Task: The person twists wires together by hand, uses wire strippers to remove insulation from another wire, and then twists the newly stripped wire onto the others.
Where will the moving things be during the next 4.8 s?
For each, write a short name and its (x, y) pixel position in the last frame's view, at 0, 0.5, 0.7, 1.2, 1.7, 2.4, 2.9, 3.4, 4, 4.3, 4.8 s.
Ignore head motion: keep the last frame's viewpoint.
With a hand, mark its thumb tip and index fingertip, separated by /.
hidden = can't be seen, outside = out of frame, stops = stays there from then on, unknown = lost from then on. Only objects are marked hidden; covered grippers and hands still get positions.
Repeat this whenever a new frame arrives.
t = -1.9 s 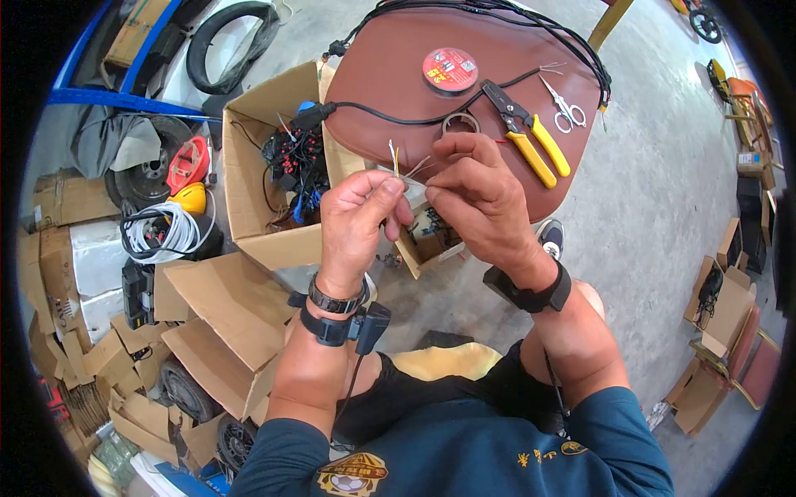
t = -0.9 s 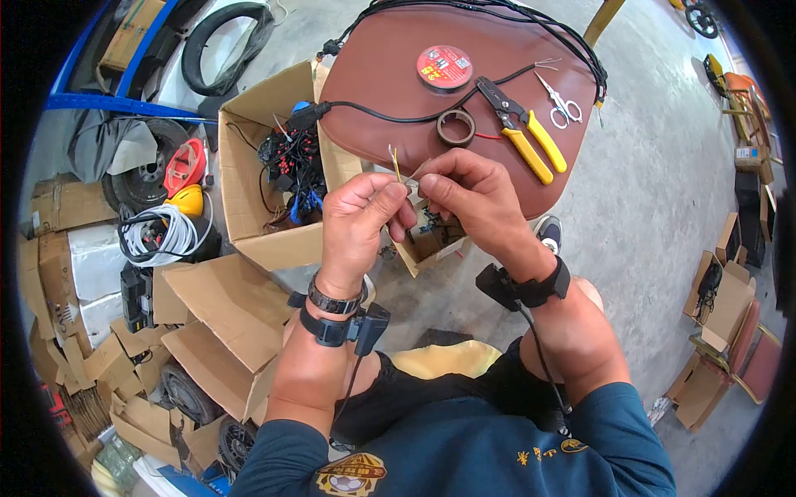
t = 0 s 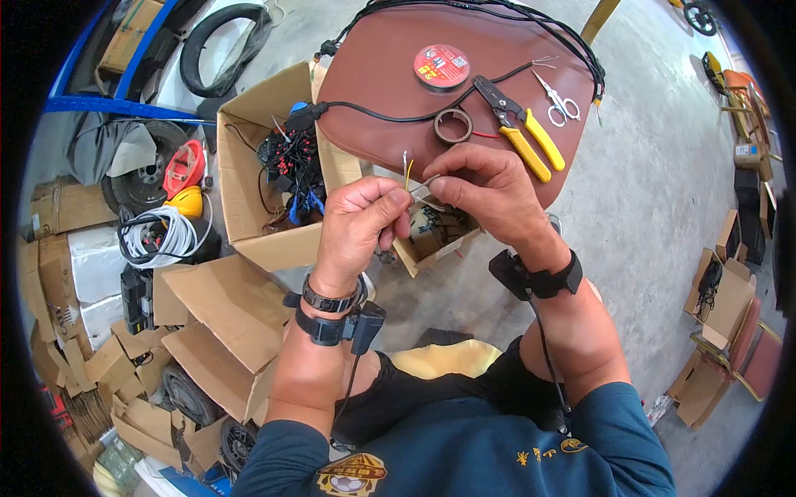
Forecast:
short black cable with exposed colored wires: (407, 191) (408, 192) (409, 193) (428, 212) (431, 208) (411, 189) (410, 187) (416, 182) (413, 181) (412, 178) (415, 185)
left hand: (400, 190)/(406, 202) (397, 187)/(407, 204) (398, 187)/(407, 204) (424, 208)/(425, 218) (429, 212)/(432, 216) (409, 198)/(409, 184) (409, 196)/(408, 180) (409, 188)/(416, 183) (405, 185)/(413, 185) (403, 180)/(412, 186) (411, 192)/(416, 188)
right hand: (437, 184)/(429, 174) (435, 194)/(428, 182) (437, 193)/(428, 182) (442, 187)/(435, 184) (446, 195)/(448, 189) (436, 193)/(432, 194) (424, 191)/(419, 185) (432, 190)/(430, 181) (450, 177)/(448, 171) (445, 176)/(439, 168) (436, 191)/(436, 182)

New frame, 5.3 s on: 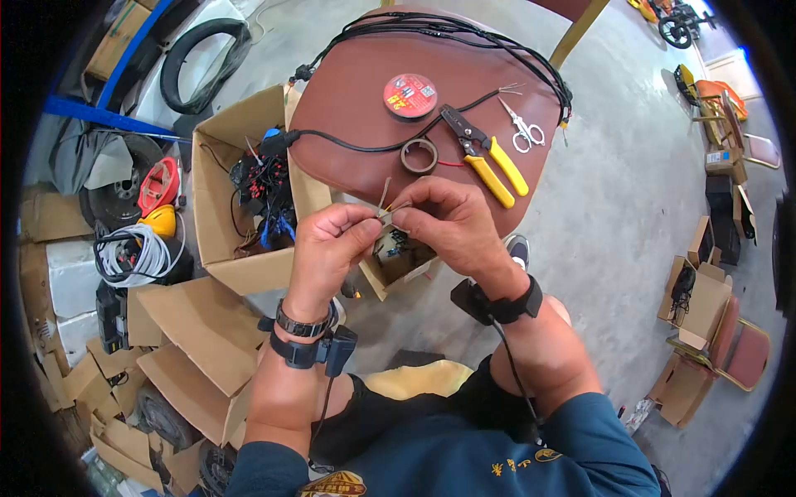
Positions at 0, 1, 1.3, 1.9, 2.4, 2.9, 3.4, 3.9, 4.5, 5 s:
short black cable with exposed colored wires: (379, 216) (381, 218) (389, 241) (376, 216) (368, 210) (374, 215) (375, 221) (384, 228) (388, 221) (369, 205)
left hand: (376, 222)/(376, 216) (375, 225)/(379, 217) (386, 247)/(387, 241) (377, 221)/(377, 216) (367, 217)/(366, 210) (370, 222)/(372, 215) (371, 223)/(374, 223) (379, 229)/(384, 234) (382, 228)/(384, 221) (365, 212)/(375, 215)
right hand: (400, 218)/(397, 211) (402, 213)/(399, 208) (409, 222)/(405, 219) (409, 229)/(407, 223) (400, 216)/(397, 206) (387, 225)/(386, 225) (401, 222)/(402, 215) (407, 228)/(407, 223) (415, 215)/(417, 209) (483, 164)/(495, 137)

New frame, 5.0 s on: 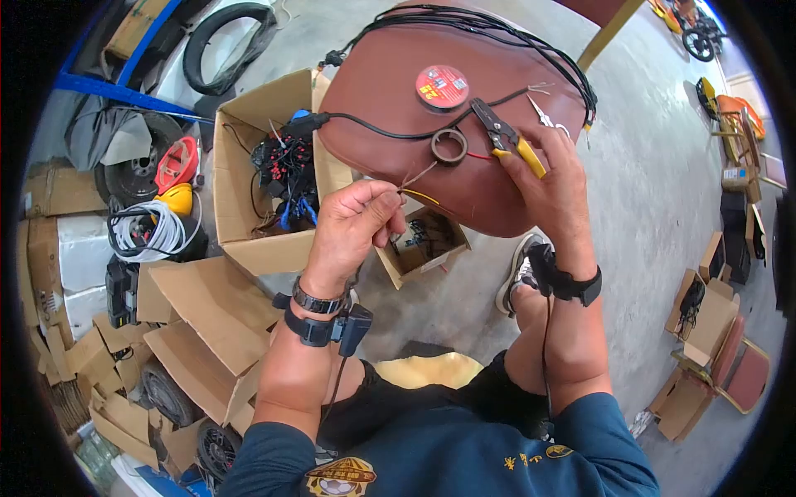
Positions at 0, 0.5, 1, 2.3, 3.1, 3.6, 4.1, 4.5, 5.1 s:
short black cable with exposed colored wires: (400, 189) (373, 165) (372, 157) (405, 183) (413, 196) (404, 193) (402, 192) (399, 190) (395, 188)
yellow-handled wire strippers: (507, 142) (541, 127) (449, 196) (450, 207) (446, 207) (437, 205) (435, 205) (436, 202) (429, 204)
left hand: (396, 195)/(405, 199) (367, 173)/(378, 164) (365, 168)/(379, 154) (395, 186)/(411, 177) (406, 206)/(418, 195) (393, 205)/(406, 198) (391, 200)/(406, 190) (390, 198)/(405, 192) (406, 198)/(406, 192)
right hand: (512, 158)/(525, 132) (554, 144)/(545, 136) (462, 232)/(443, 195) (464, 232)/(445, 208) (463, 229)/(439, 202) (448, 228)/(428, 210) (450, 228)/(432, 213) (447, 222)/(430, 206) (440, 223)/(427, 208)

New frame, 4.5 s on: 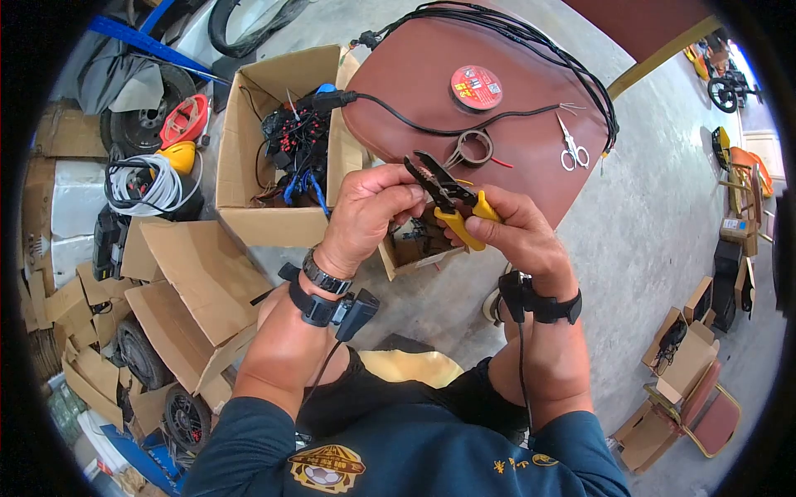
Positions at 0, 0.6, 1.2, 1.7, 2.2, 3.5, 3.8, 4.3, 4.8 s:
left hand: (413, 189)/(429, 186) (431, 192)/(430, 186) (425, 194)/(428, 192) (422, 194)/(428, 188) (420, 196)/(425, 192) (419, 195)/(426, 192) (418, 195)/(419, 201) (421, 198)/(423, 194) (417, 200)/(419, 202)
right hand: (466, 223)/(451, 204) (458, 222)/(446, 206) (461, 223)/(446, 210) (460, 220)/(448, 209) (447, 224)/(444, 229) (448, 233)/(444, 221) (451, 233)/(447, 223) stops

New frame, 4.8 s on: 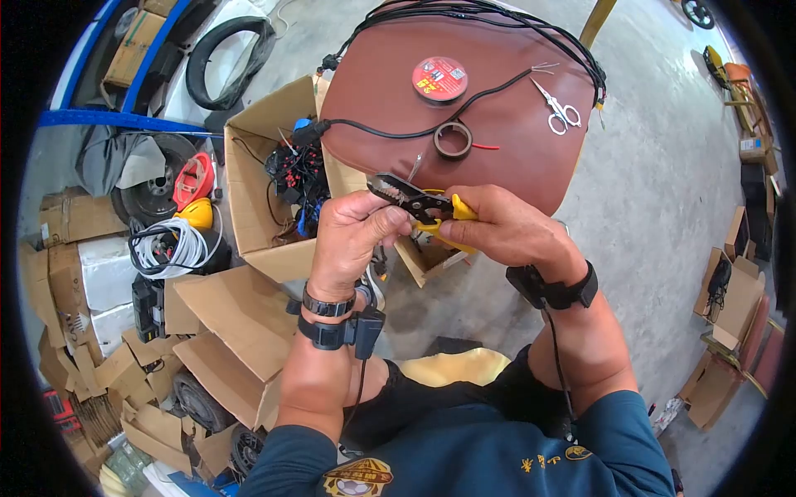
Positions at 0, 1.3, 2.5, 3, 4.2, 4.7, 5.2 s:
short black cable with exposed colored wires: (405, 196) (378, 204) (413, 240) (403, 221) (423, 169) (418, 165) (417, 180)
yellow-handled wire strippers: (435, 209) (451, 212) (483, 188) (511, 145) (509, 131) stops
left hand: (400, 211)/(405, 211) (381, 216)/(385, 206) (434, 250)/(424, 251) (438, 232)/(427, 220) (423, 178)/(427, 174) (412, 172)/(419, 164) (410, 181)/(421, 182)
right hand: (443, 231)/(443, 226) (462, 230)/(452, 219) (488, 214)/(474, 199) (517, 161)/(515, 132) (440, 156)/(441, 158) (442, 147)/(436, 147) (443, 162)/(437, 166)

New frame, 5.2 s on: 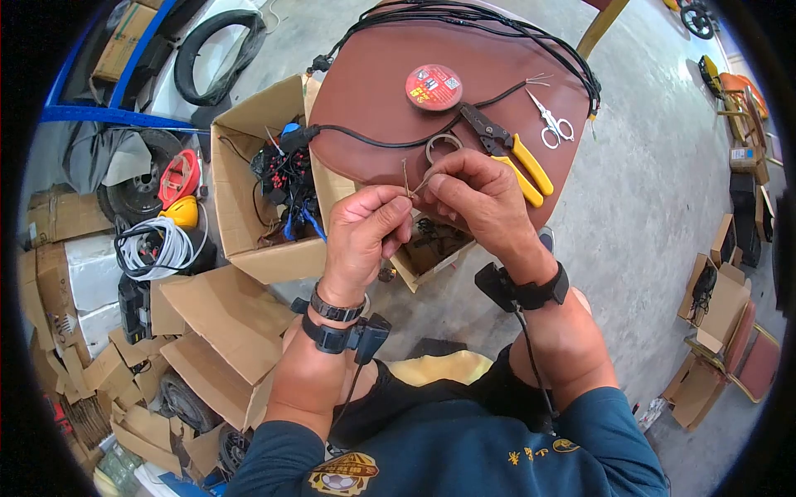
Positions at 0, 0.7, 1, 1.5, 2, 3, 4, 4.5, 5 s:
short black cable with exposed colored wires: (409, 196) (420, 216) (415, 212) (408, 198) (416, 199) (408, 200) (410, 186) (408, 188) (403, 187)
left hand: (403, 197)/(413, 198) (412, 218)/(420, 221) (407, 216)/(413, 217) (404, 204)/(409, 199) (416, 208)/(418, 203) (407, 206)/(406, 194) (407, 194)/(409, 188) (408, 200)/(405, 185) (403, 195)/(400, 184)
right hand: (436, 180)/(431, 183) (437, 189)/(432, 194) (438, 186)/(433, 186) (424, 201)/(422, 198) (425, 202)/(428, 194) (434, 202)/(430, 199) (437, 198)/(436, 196) (436, 196)/(431, 192) (423, 214)/(421, 205)

